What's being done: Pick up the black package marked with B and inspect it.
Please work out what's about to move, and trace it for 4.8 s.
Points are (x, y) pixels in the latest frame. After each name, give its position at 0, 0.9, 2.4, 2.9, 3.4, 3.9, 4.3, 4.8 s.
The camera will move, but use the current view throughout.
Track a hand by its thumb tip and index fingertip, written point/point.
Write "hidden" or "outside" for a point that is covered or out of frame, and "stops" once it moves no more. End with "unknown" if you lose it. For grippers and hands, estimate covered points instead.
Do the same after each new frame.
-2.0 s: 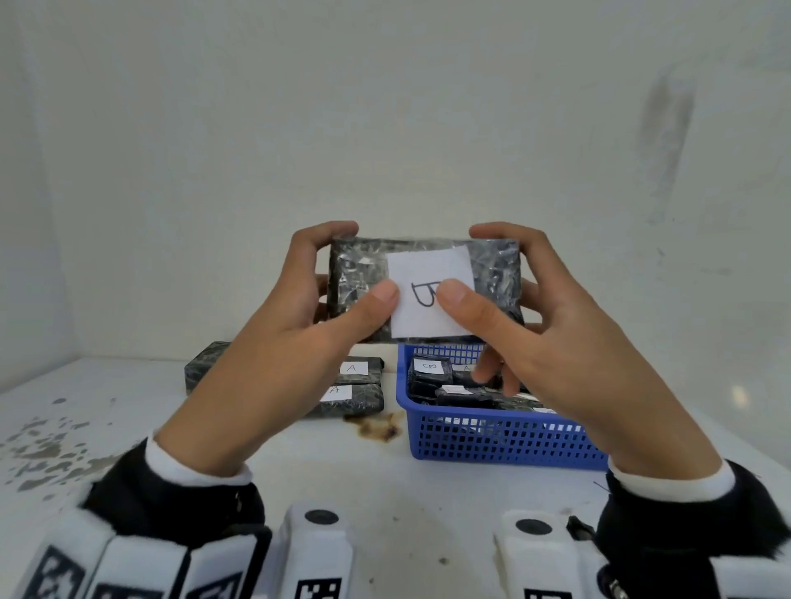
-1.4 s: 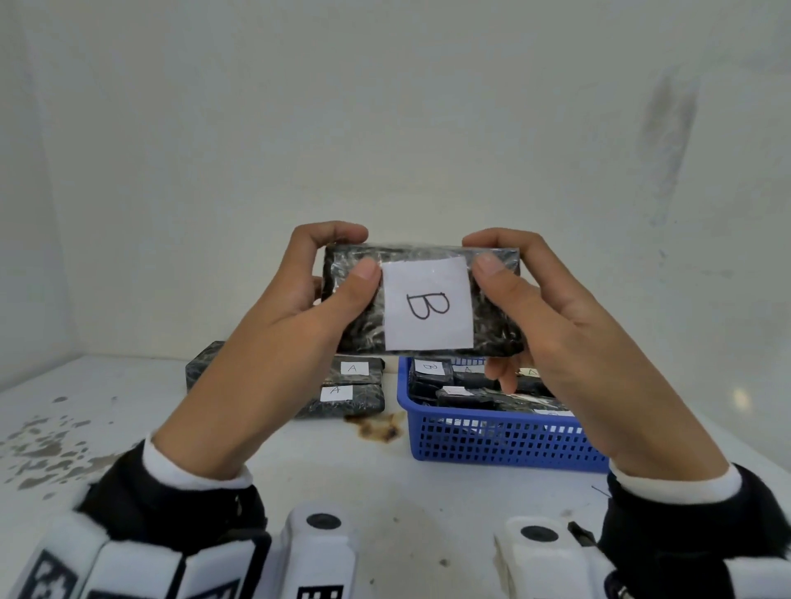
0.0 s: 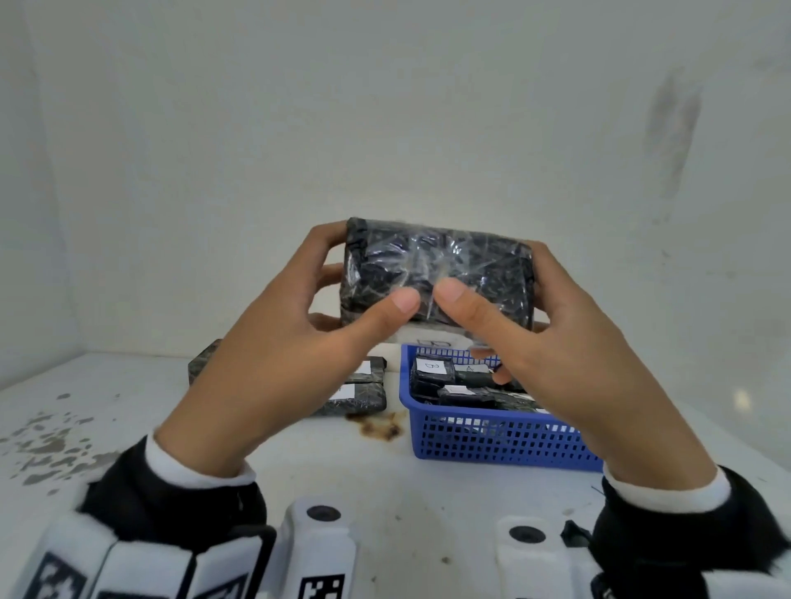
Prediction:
black wrapped package labeled B: (438, 279) (428, 297) (425, 310) (438, 303) (440, 301) (442, 285) (436, 301) (447, 331)
left hand: (428, 288)/(395, 217) (403, 265)/(381, 266) (437, 303)/(426, 245) (452, 290)/(428, 254) (431, 269)/(403, 276) (455, 321)/(396, 249) (451, 280)/(391, 209) (422, 289)/(410, 227)
right hand: (452, 284)/(464, 241) (489, 262)/(448, 256) (450, 288)/(442, 235) (457, 306)/(452, 247) (470, 290)/(461, 252) (473, 302)/(501, 179) (459, 311)/(466, 212) (472, 298)/(445, 253)

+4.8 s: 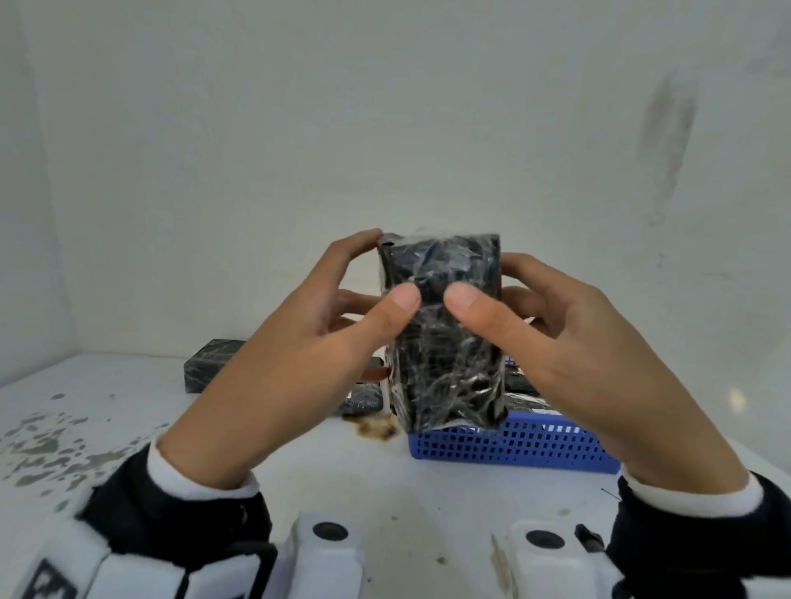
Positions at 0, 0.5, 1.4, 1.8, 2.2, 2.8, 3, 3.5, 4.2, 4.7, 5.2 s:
black wrapped package labeled B: (442, 331) (436, 295) (427, 287) (436, 282) (434, 309) (443, 317) (441, 315) (441, 312) (464, 264) (420, 288) (439, 264)
left hand: (417, 288)/(406, 226) (428, 280)/(409, 205) (431, 274)/(402, 255) (434, 290)/(400, 206) (441, 296)/(408, 235) (434, 285)/(431, 229) (431, 292)/(431, 222) (432, 297)/(445, 270) (380, 223)/(380, 230) (364, 219)/(382, 263) (420, 282)/(380, 198)
right hand: (467, 297)/(440, 253) (453, 313)/(446, 221) (464, 304)/(459, 260) (459, 322)/(478, 187) (468, 300)/(452, 227) (464, 297)/(453, 233) (464, 295)/(455, 222) (453, 297)/(443, 240) (549, 219)/(475, 234) (527, 241)/(488, 186) (491, 313)/(486, 212)

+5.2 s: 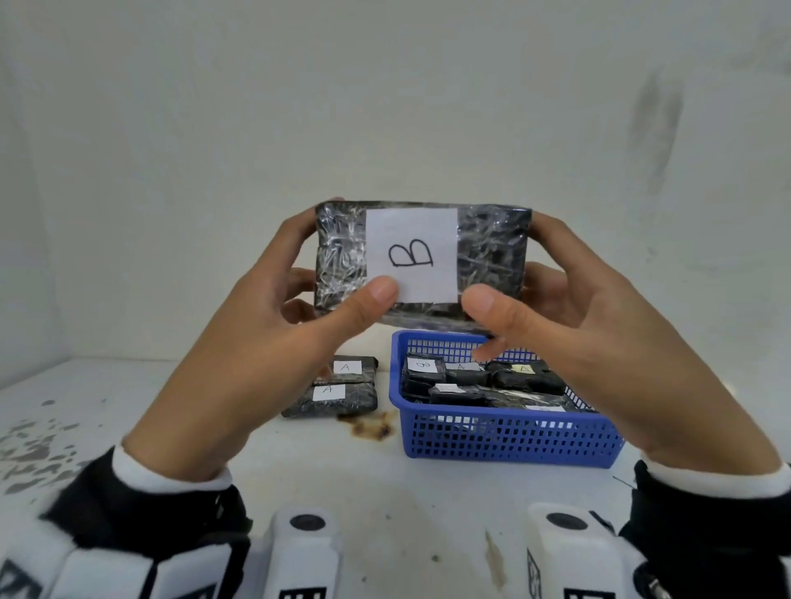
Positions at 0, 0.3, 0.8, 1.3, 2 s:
black wrapped package labeled B: (423, 263) (422, 274) (441, 265) (223, 339) (143, 389)
left hand: (403, 281)/(363, 198) (385, 280)/(363, 212) (401, 329)/(364, 207) (209, 359)/(181, 307) (113, 408)/(105, 383)
right hand: (474, 310)/(470, 210) (470, 303)/(465, 239) (500, 236)/(503, 236) (312, 363)/(314, 372) (257, 491)/(291, 439)

